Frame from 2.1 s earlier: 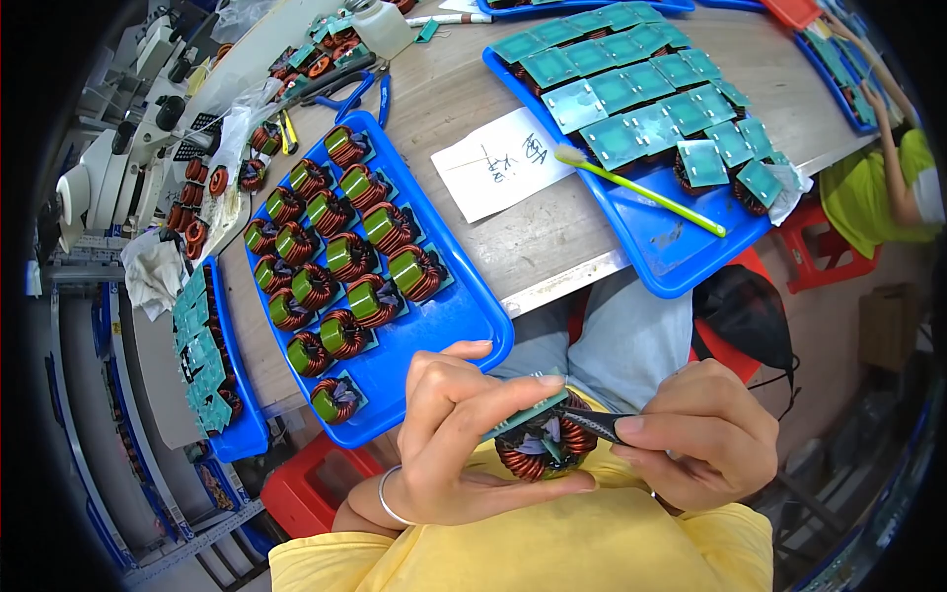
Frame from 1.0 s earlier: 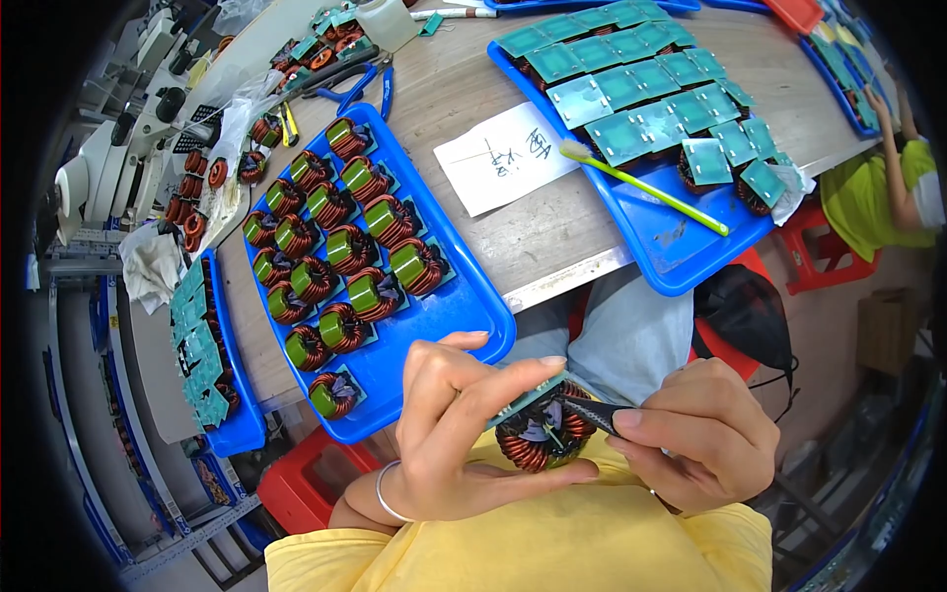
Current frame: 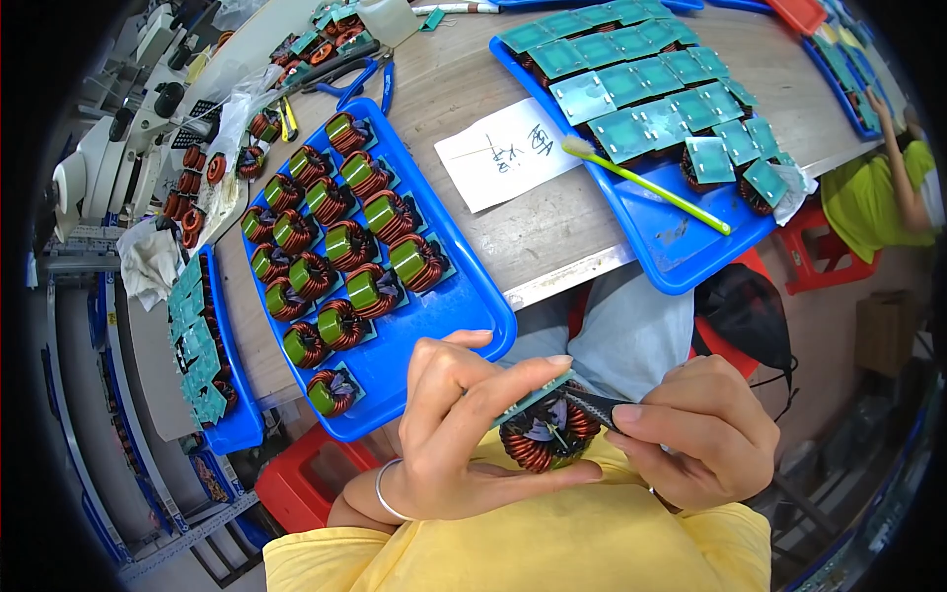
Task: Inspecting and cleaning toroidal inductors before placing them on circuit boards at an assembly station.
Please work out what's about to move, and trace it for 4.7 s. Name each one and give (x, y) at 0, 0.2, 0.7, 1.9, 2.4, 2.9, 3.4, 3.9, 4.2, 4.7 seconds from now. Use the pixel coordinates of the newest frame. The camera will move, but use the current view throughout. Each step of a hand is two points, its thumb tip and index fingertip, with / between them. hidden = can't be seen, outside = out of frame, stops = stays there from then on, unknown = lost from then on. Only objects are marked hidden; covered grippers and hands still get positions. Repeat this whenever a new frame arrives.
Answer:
black tweezers: (596, 407) (586, 407) (663, 328) (525, 201) stops
toroidal inductor on green board: (546, 425) (546, 422) (566, 417) (554, 410) (567, 416) (561, 421) (569, 438) (562, 440) (547, 412) (543, 412)
left hand: (588, 461)/(560, 366) (586, 457)/(558, 362) (569, 481)/(540, 366) (559, 464)/(529, 368) (576, 473)/(540, 373) (568, 479)/(533, 356) (555, 491)/(542, 361) (551, 484)/(529, 373) (541, 459)/(523, 369) (533, 443)/(530, 377)
right hand: (604, 430)/(626, 408) (598, 435)/(613, 416) (677, 340)/(674, 312) (580, 441)/(591, 303) (560, 467)/(561, 342) (567, 457)/(583, 366) (567, 480)/(600, 386) (560, 489)/(601, 394) (561, 456)/(579, 362) (558, 411)/(568, 369)

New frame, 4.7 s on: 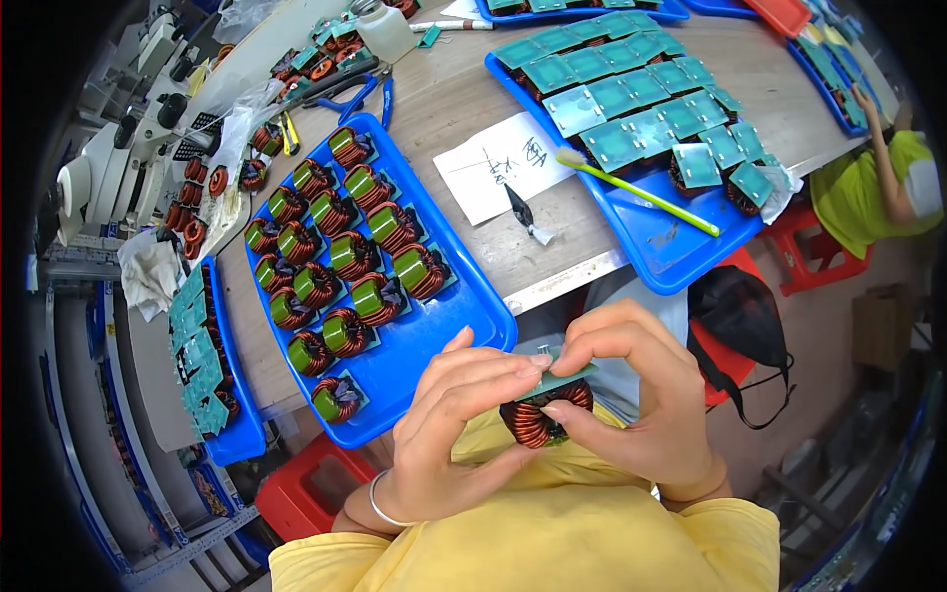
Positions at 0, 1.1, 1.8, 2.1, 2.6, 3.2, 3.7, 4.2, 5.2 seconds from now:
left hand: (536, 440)/(533, 372) (544, 465)/(521, 356) (545, 441)/(525, 365) (548, 445)/(517, 355) (548, 450)/(513, 356) (550, 445)/(513, 352) (551, 456)/(517, 353) (550, 466)/(521, 361) (543, 484)/(519, 333)
right hand: (560, 406)/(568, 364) (716, 418)/(707, 397) (587, 502)/(552, 406) (594, 476)/(591, 393) (564, 510)/(545, 409) (572, 468)/(549, 405) (623, 461)/(628, 316) (567, 456)/(606, 332) (553, 450)/(569, 429)

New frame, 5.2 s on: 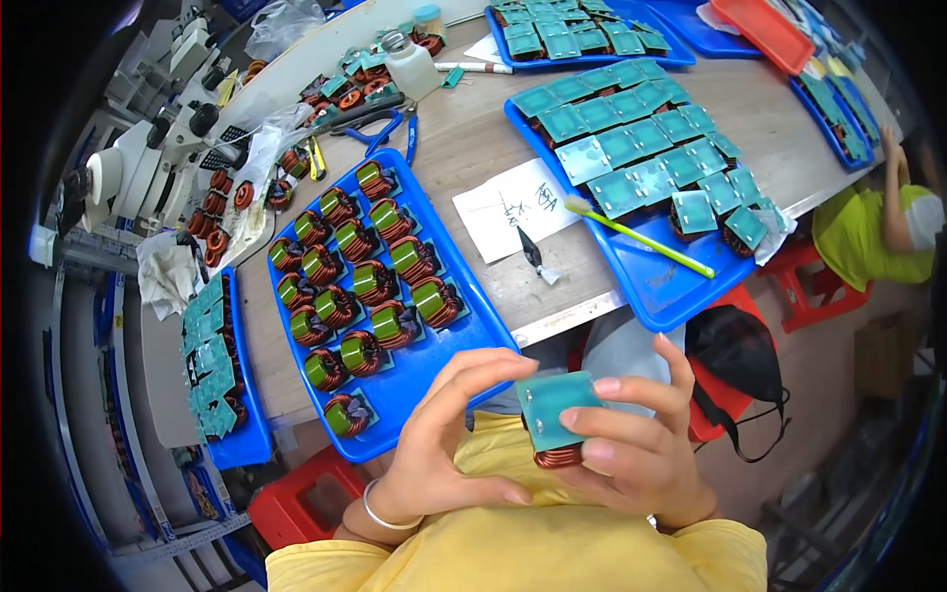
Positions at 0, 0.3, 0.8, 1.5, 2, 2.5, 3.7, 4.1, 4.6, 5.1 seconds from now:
toroidal inductor on green board: (559, 419) (525, 404) (458, 420) (422, 456) (410, 457) (387, 403) (378, 398) stops
toroidal inductor on green board: (614, 195) (614, 195) (614, 195) (614, 195) (614, 195) (614, 195) (647, 233) (620, 355) (660, 374) (620, 382)
left hand: (538, 496)/(524, 361) (529, 439)/(503, 339) (475, 479)/(436, 400) (454, 481)/(404, 434) (448, 497)/(388, 433) (403, 430)/(370, 390) (552, 404)/(529, 344) (603, 393)/(619, 337) (638, 405)/(661, 364) (601, 399)/(616, 359)
right hand: (550, 467)/(564, 443) (537, 454)/(523, 452) (482, 443)/(467, 342) (479, 376)/(477, 292) (474, 501)/(445, 403) (520, 434)/(512, 362) (659, 274)/(659, 206) (738, 404)/(762, 342) (785, 540)/(792, 542) (801, 455)/(807, 447)

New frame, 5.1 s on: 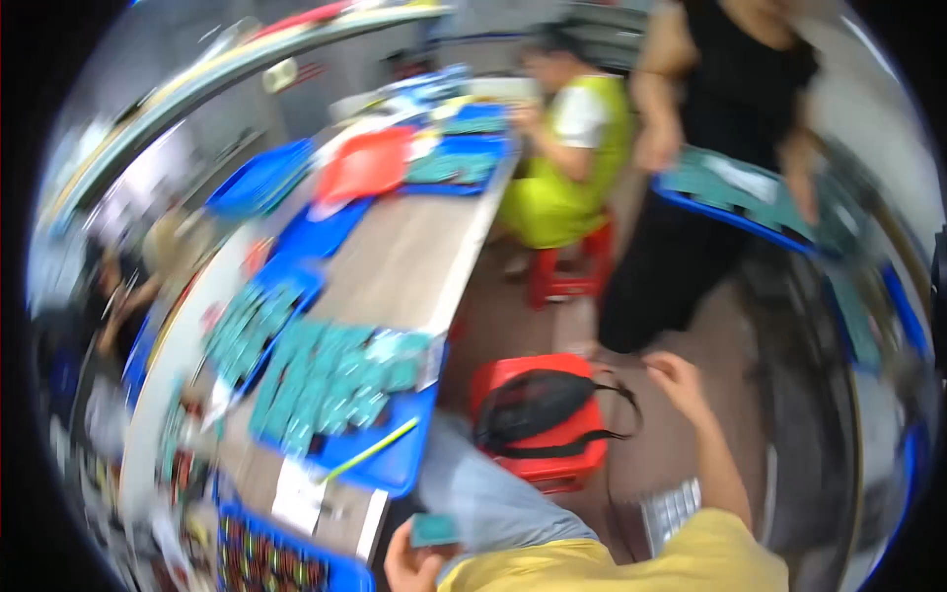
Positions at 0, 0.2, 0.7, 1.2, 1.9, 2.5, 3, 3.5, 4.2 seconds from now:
toroidal inductor on green board: (434, 536) (439, 536) (456, 536) (480, 536) (383, 579) (365, 585) (374, 589) stops
left hand: (432, 555)/(415, 528) (400, 555)/(393, 541) (407, 542)/(418, 523) (454, 559)/(487, 507) outside/(374, 551) outside/(371, 572) outside/(379, 577) outside/(385, 576) outside/(377, 569)
right hand: (649, 373)/(646, 363) (689, 363)/(693, 352) (864, 412)/(861, 415) (633, 498)/(614, 476) (442, 588)/(407, 546) outside/(395, 556) outside/(406, 563) outside/(386, 557) outside/(396, 557)

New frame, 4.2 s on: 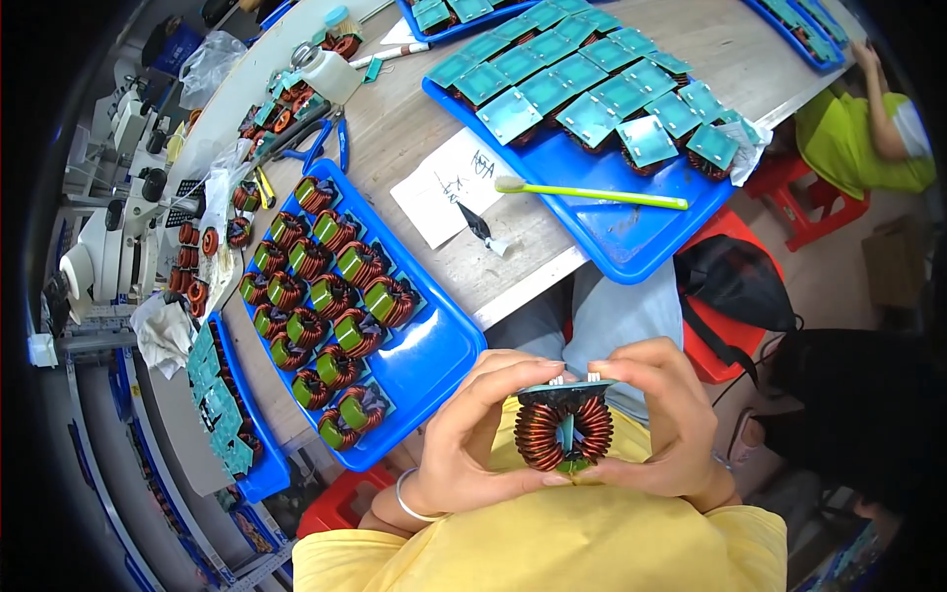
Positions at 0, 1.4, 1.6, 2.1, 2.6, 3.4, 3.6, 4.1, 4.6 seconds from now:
toroidal inductor on green board: (564, 426) (559, 441) (562, 441) (565, 436) (573, 422) (570, 412) (576, 419) (584, 419) (581, 428)
left hand: (566, 478)/(552, 367) (571, 496)/(528, 394) (567, 490)/(527, 395) (557, 497)/(519, 389) (567, 471)/(551, 361) (522, 435)/(552, 361) (526, 435)/(563, 359) (535, 423)/(553, 357) (540, 417)/(558, 377)
right hand: (573, 472)/(597, 370) (581, 497)/(574, 369) (579, 491)/(580, 374) (572, 484)/(593, 374) (569, 462)/(586, 388) (576, 444)/(587, 357) (577, 461)/(593, 370) (579, 466)/(608, 374) (574, 463)/(597, 382)

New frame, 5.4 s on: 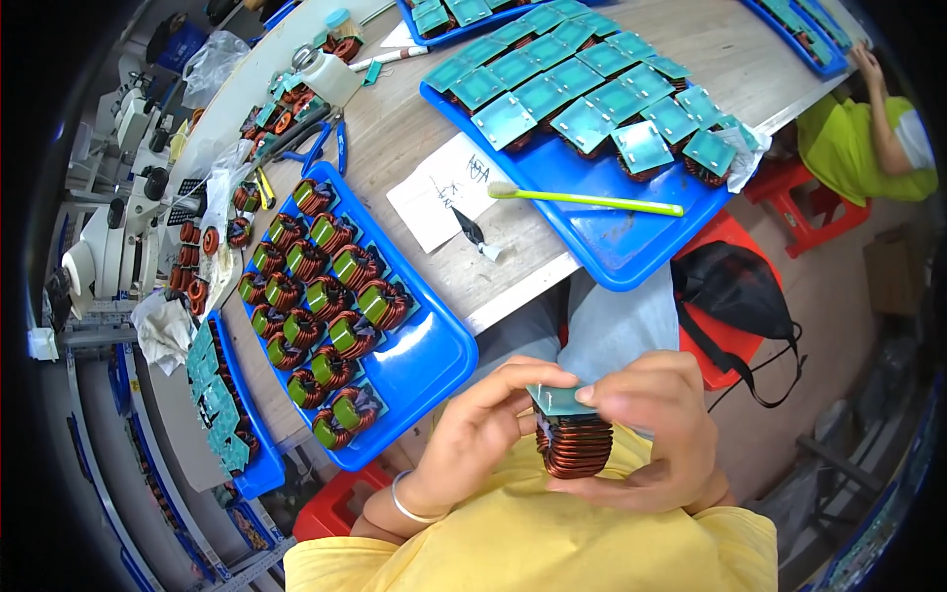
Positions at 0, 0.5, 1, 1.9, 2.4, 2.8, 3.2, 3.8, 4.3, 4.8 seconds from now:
toroidal inductor on green board: (573, 432) (557, 420) (536, 424) (518, 419) (480, 416) (264, 439) (253, 432) (235, 448) stops
toroidal inductor on green board: (583, 126) (583, 126) (583, 126) (583, 126) (583, 126) (583, 126) (585, 125) (589, 124) (509, 406) (497, 441)
left hand: (545, 444)/(562, 376) (551, 466)/(557, 361) (516, 467)/(525, 351) (464, 417)/(544, 353) (458, 447)/(466, 348) (294, 455)/(244, 405) (269, 445)/(240, 429) (246, 456)/(223, 442) (497, 500)/(467, 341) (505, 499)/(487, 389)
right hand: (556, 473)/(587, 396) (544, 484)/(608, 385) (539, 465)/(584, 399) (533, 461)/(573, 347) (512, 445)/(519, 386) (482, 461)/(434, 402) (595, 334)/(605, 254) (612, 147)/(566, 115) (569, 441)/(502, 347) (553, 496)/(533, 366)

